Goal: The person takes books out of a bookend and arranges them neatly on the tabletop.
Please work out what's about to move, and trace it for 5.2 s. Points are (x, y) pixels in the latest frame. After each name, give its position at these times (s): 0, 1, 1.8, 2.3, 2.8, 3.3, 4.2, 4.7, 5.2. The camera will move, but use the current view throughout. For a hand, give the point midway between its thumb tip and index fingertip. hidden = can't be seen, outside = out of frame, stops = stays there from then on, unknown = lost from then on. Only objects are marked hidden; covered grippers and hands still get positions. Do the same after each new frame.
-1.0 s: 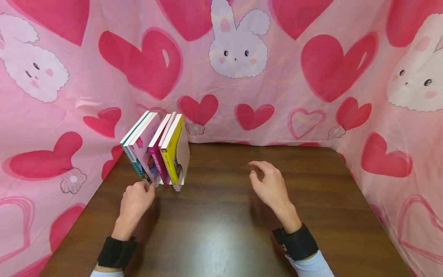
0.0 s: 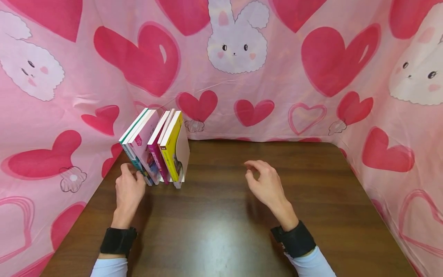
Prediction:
teal and yellow illustrated book: (139, 145) (138, 145) (136, 147) (135, 148) (133, 150) (133, 152) (132, 154) stops

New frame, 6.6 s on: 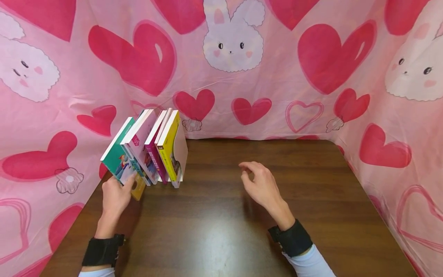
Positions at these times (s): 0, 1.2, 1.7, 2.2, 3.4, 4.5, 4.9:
teal and yellow illustrated book: (125, 158) (120, 163) (118, 167) (116, 171) (109, 180) (107, 188) (112, 189)
left hand: (126, 172) (118, 176) (115, 182) (112, 186) (106, 200) (103, 207) (108, 213)

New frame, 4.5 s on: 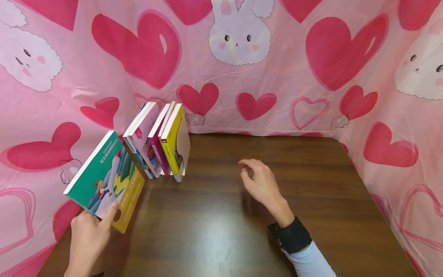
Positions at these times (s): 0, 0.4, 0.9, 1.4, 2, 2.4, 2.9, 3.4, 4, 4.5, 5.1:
teal and yellow illustrated book: (109, 181) (114, 182) (119, 182) (125, 181) (134, 182) (142, 181) (151, 181) (157, 179) (164, 177) (169, 175) (178, 174)
left hand: (106, 200) (111, 206) (117, 203) (122, 202) (132, 201) (140, 200) (148, 198) (155, 195) (161, 192) (167, 191) (175, 188)

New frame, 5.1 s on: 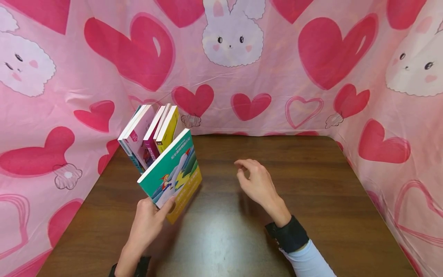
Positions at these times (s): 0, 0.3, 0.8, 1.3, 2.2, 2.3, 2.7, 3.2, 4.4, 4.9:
teal and yellow illustrated book: (174, 175) (177, 174) (183, 172) (193, 169) (205, 168) (205, 167) (208, 166) (210, 162) (217, 157) (219, 157)
left hand: (172, 190) (175, 188) (180, 186) (187, 182) (196, 179) (196, 179) (199, 174) (197, 168) (196, 165) (196, 163)
right hand: (236, 168) (236, 168) (234, 168) (231, 164) (229, 163) (230, 163) (232, 161) (234, 160) (240, 158) (240, 157)

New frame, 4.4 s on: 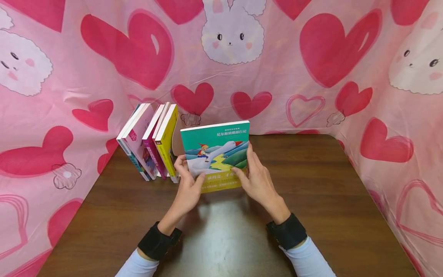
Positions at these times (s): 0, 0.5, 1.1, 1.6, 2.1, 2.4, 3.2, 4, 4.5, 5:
teal and yellow illustrated book: (217, 157) (218, 156) (221, 157) (225, 158) (229, 159) (230, 161) (235, 166) stops
left hand: (195, 165) (195, 163) (198, 160) (202, 160) (208, 159) (209, 160) (216, 165) (220, 170) stops
right hand: (240, 157) (240, 156) (242, 157) (245, 157) (248, 158) (248, 161) (251, 166) (251, 170) (249, 173) (249, 174)

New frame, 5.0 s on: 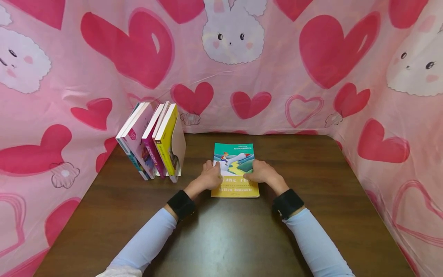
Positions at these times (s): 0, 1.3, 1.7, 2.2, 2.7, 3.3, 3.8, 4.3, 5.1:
left hand: (221, 172) (222, 175) (222, 175) (221, 174) (221, 173) (211, 175) (184, 181) (154, 179) (127, 165)

